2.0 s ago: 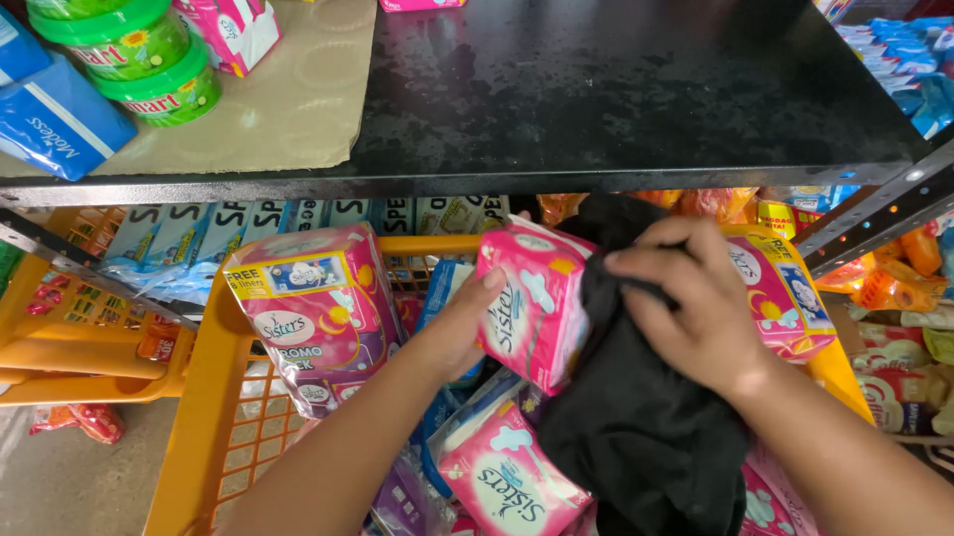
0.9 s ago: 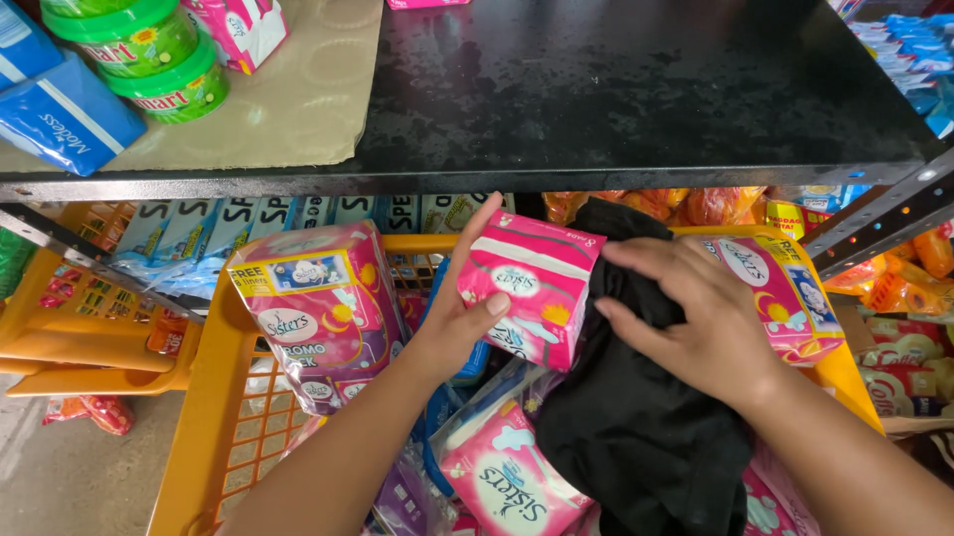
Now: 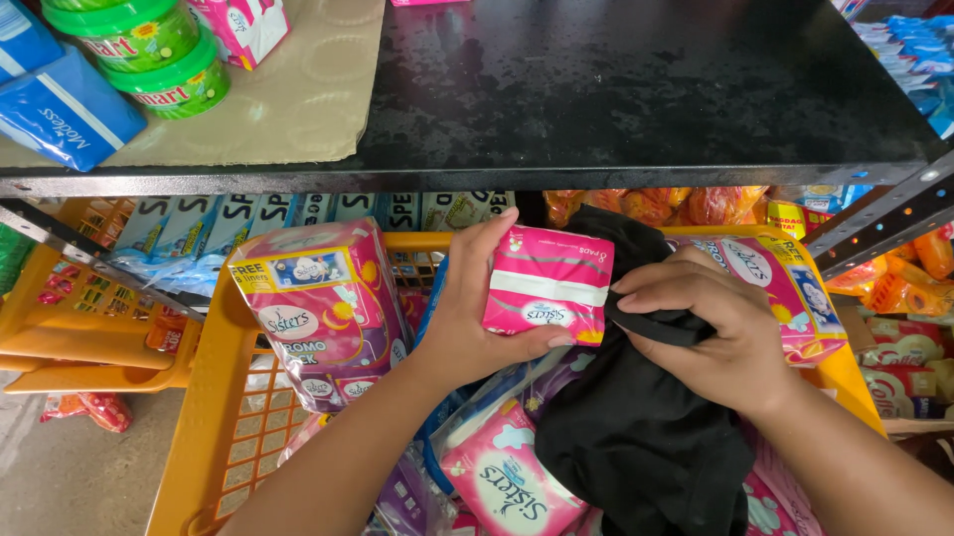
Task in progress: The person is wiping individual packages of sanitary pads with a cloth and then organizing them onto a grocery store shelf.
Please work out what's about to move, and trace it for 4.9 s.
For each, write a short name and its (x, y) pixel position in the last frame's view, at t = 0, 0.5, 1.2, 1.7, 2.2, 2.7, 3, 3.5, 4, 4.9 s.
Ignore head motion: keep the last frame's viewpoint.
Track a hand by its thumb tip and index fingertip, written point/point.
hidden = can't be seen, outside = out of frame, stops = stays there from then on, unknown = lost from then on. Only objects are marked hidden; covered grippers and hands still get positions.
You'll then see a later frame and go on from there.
small pink Sisters sanitary pad pack: (549, 286) (546, 286) (531, 295) (518, 290) (521, 276) (538, 299) (536, 309) (537, 320) (521, 294) (532, 270)
black cloth: (638, 399) (641, 402) (640, 415) (634, 417) (619, 412) (626, 412) (624, 421) (631, 408) (621, 419) (623, 407)
left hand: (563, 338)/(512, 215) (534, 298)/(515, 217) (515, 292)/(513, 223) (497, 273)/(500, 214) (524, 284)/(511, 218) (521, 304)/(525, 224) (570, 376)/(540, 232) (559, 387)/(509, 226) (506, 289)/(516, 220) (491, 246)/(467, 190)
right hand: (626, 331)/(631, 306) (616, 315)/(619, 289) (610, 369)/(574, 324) (606, 378)/(567, 335) (548, 392)/(540, 326) (588, 332)/(565, 276) (578, 365)/(542, 321) (597, 305)/(584, 247) (569, 358)/(547, 313) (592, 327)/(590, 261)

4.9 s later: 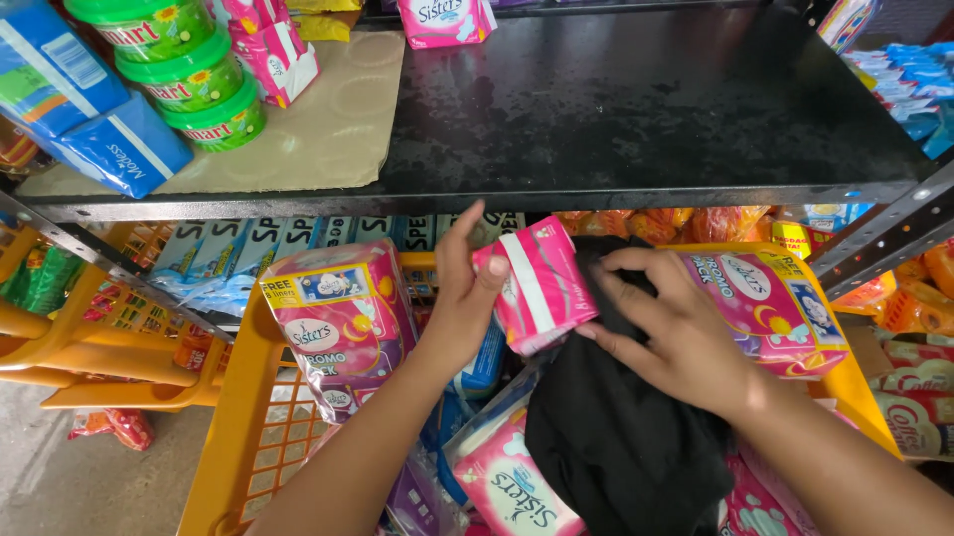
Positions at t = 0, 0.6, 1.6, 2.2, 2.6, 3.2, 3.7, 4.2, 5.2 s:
small pink Sisters sanitary pad pack: (537, 283) (506, 303) (522, 281) (519, 274) (507, 326) (517, 331) (535, 292) (537, 288) (540, 284)
black cloth: (623, 411) (600, 411) (598, 419) (606, 401) (610, 409) (611, 404) (610, 400) stops
left hand: (498, 261)/(477, 210) (472, 264)/(499, 256) (471, 265)/(512, 250) (485, 290)/(517, 242) (490, 372)/(510, 279) (525, 408)/(515, 278) (536, 356)/(509, 242) (545, 349)/(510, 246) (553, 330)/(545, 267)
right hand: (594, 337)/(591, 274) (559, 296)/(534, 247) (558, 360)/(533, 327) (595, 284)/(605, 222) (580, 309)/(563, 265) (574, 283)/(563, 242) (610, 273)/(590, 232) (611, 279)/(598, 240) (609, 270)/(584, 226)

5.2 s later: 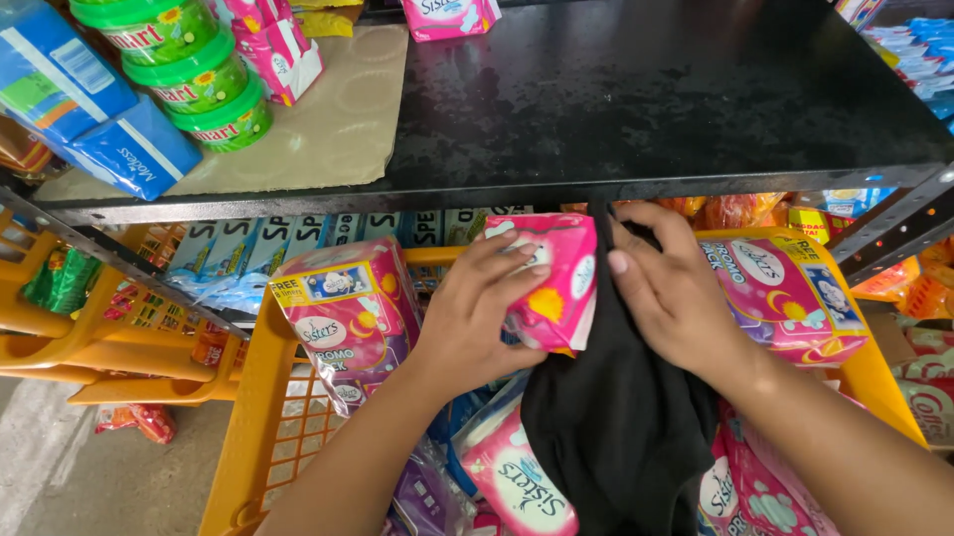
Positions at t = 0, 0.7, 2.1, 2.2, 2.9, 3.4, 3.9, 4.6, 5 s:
small pink Sisters sanitary pad pack: (549, 280) (551, 260) (533, 263) (521, 257) (522, 286) (519, 311) (539, 328) (550, 316) (535, 293)
black cloth: (617, 393) (609, 403) (613, 406) (614, 409) (596, 402) (598, 401) (612, 401) (609, 400) (603, 396)
left hand: (563, 325)/(552, 263) (562, 313)/(550, 252) (499, 251)/(470, 223) (500, 254)/(482, 219) (480, 257)/(526, 262) (503, 264)/(529, 239) (545, 295)/(552, 251) (565, 337)/(561, 256) (556, 337)/(547, 262)
right hand: (618, 264)/(592, 220) (566, 353)/(564, 333) (559, 337)/(550, 323) (549, 352)/(542, 343) (570, 348)/(564, 325) (560, 340)/(553, 286) (617, 281)/(591, 240) (619, 302)/(588, 270) (600, 302)/(581, 266)

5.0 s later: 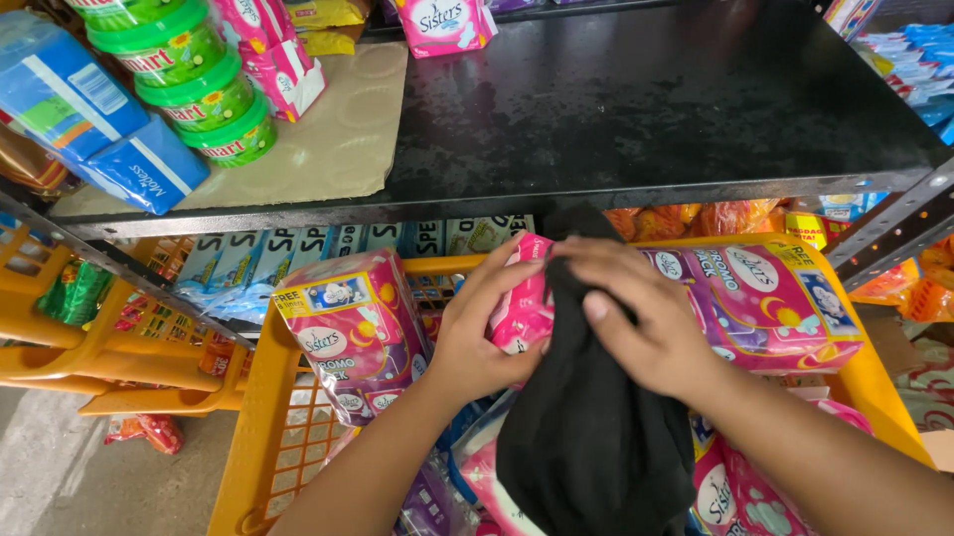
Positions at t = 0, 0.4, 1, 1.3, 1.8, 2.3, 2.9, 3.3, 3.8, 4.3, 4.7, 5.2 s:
small pink Sisters sanitary pad pack: (526, 298) (491, 276) (516, 271) (520, 268) (476, 283) (487, 279) (504, 284) (494, 275) (500, 291) (516, 293) (523, 292) (523, 287)
black cloth: (593, 399) (580, 396) (571, 402) (572, 405) (564, 394) (560, 395) (569, 388) (573, 389) (570, 393) (569, 401) stops
left hand: (548, 341)/(537, 267) (473, 264)/(496, 245) (454, 246)/(506, 245) (474, 253)/(466, 225) (417, 258)/(476, 242) (463, 259)/(504, 269) (444, 259)/(484, 248) (440, 274)/(466, 237) (456, 279)/(473, 268) (501, 296)/(485, 231) (512, 303)/(487, 227) (512, 294)/(487, 217)
right hand: (590, 306)/(570, 271) (514, 393)/(494, 365) (593, 309)/(568, 249) (573, 344)/(555, 285) (530, 408)/(534, 392) (528, 374)/(524, 349) (562, 309)/(546, 236) (613, 297)/(649, 213) (576, 336)/(568, 286) (585, 311)/(599, 227) (603, 325)/(583, 230) (606, 326)/(587, 227)

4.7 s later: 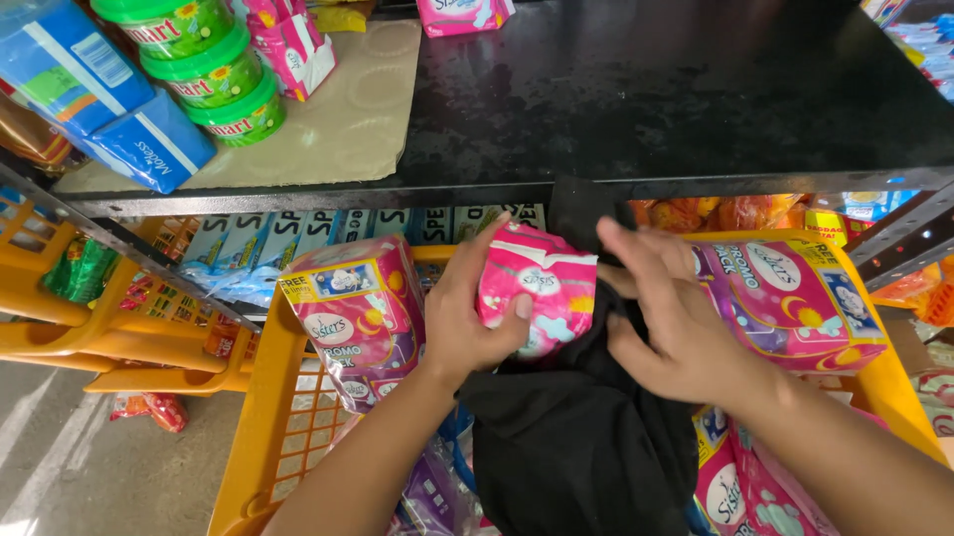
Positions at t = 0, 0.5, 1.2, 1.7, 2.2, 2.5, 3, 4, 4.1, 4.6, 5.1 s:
small pink Sisters sanitary pad pack: (538, 289) (538, 284) (513, 257) (514, 306) (518, 315) (516, 325) (525, 270) (537, 245) (548, 254) (557, 243) (546, 270)
black cloth: (587, 402) (589, 402) (601, 373) (583, 391) (588, 406) (587, 413) (586, 402) (605, 382) (589, 406) (587, 421) (595, 416)
left hand: (526, 300)/(503, 222) (526, 291)/(502, 211) (548, 287)/(474, 194) (540, 316)/(521, 249) (551, 364)/(534, 260) (549, 384)/(544, 275) (561, 300)/(504, 201) (544, 326)/(481, 191) (573, 330)/(526, 201) (567, 356)/(559, 229) (547, 344)/(570, 258)
right hand: (621, 326)/(604, 227) (623, 327)/(607, 223) (671, 249)/(708, 180) (584, 343)/(568, 314) (592, 333)/(571, 306) (590, 353)/(573, 318) (596, 319)/(577, 284) (714, 209)/(695, 209) (627, 273)/(599, 219) (534, 354)/(505, 300) (575, 295)/(564, 226)

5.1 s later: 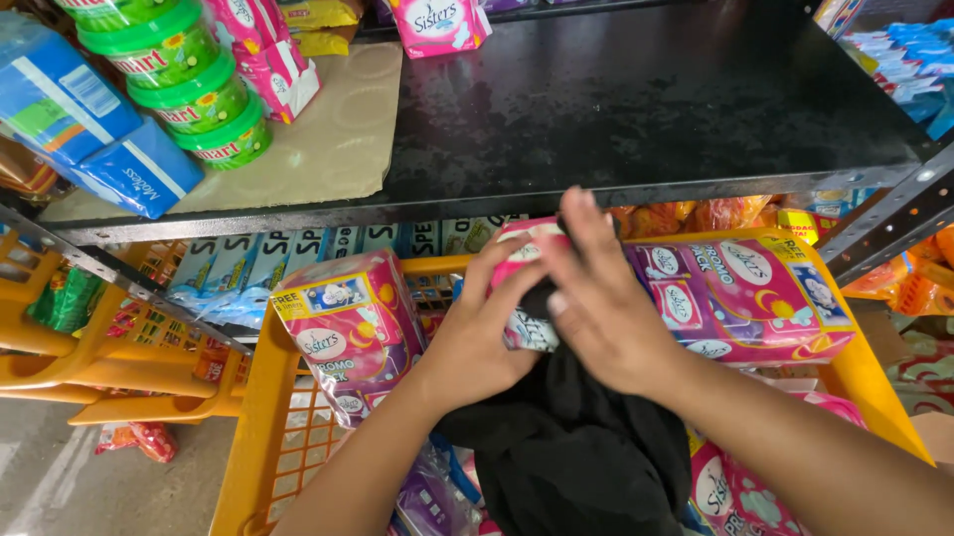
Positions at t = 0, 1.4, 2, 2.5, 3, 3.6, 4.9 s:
small pink Sisters sanitary pad pack: (525, 277) (549, 301) (541, 306) (531, 310) (473, 248) (504, 271) (487, 281)
black cloth: (575, 417) (581, 409) (583, 408) (585, 398) (550, 413) (566, 408) (551, 409)
left hand: (529, 349)/(547, 264) (574, 357)/(533, 230) (563, 327)/(559, 254) (547, 383)/(528, 231) (408, 262)/(487, 238) (446, 245)/(500, 233) (465, 258)/(504, 289)
right hand: (553, 300)/(539, 234) (619, 252)/(601, 202) (594, 251)/(565, 201) (605, 241)/(547, 219) (485, 357)/(475, 308) (582, 252)/(576, 222) (567, 257)/(565, 186)

